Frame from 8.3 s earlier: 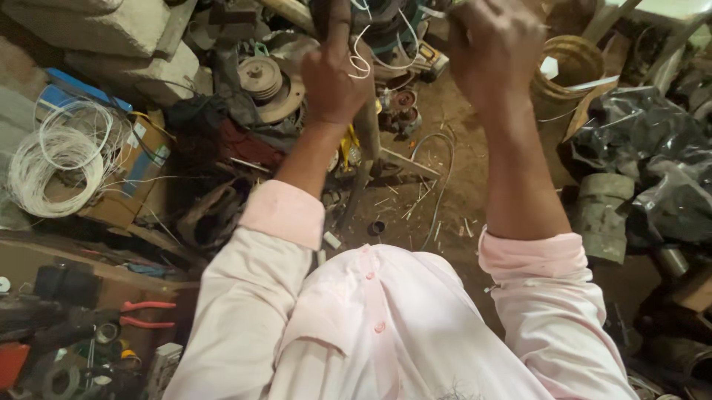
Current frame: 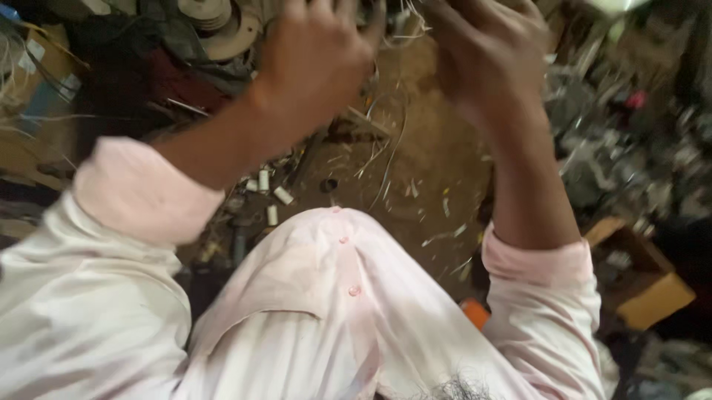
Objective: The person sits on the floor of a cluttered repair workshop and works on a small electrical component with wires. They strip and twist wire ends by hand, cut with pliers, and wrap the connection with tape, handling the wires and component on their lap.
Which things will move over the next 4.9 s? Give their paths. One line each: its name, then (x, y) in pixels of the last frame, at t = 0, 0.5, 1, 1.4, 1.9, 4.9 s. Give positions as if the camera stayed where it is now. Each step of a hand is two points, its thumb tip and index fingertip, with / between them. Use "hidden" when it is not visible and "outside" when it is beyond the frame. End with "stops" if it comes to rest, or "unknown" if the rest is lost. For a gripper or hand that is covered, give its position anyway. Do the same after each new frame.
dark green electric motor component: hidden outside outside (389, 8) outside (393, 1)
thin white wire: (409, 22) (401, 14) (393, 7) (395, 50) outside outside
left hand: (355, 47)/(363, 20) (358, 42)/(352, 38) (350, 16)/(353, 14) (356, 19)/(361, 12) (348, 35)/(360, 22) (366, 8)/outside
right hand: (448, 27)/(421, 3) (414, 8)/(390, 4) (404, 52)/(413, 20) (398, 83)/(393, 79) (423, 7)/outside (384, 30)/outside

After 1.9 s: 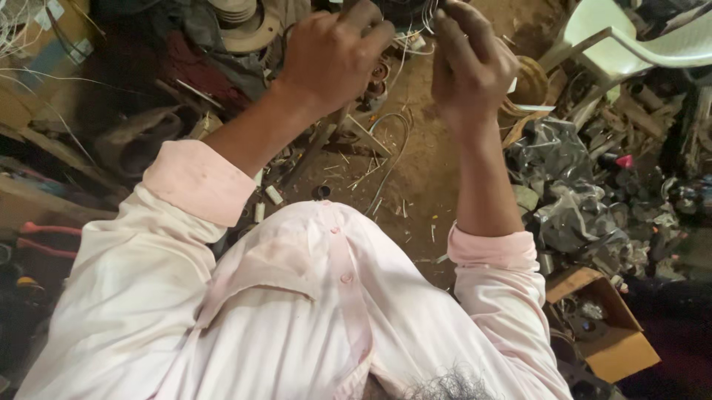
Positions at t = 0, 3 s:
dark green electric motor component: (403, 13) (416, 20)
left hand: (368, 44)/(381, 34) (390, 21)/(398, 14)
right hand: (442, 30)/(443, 14) (402, 47)/(435, 9)

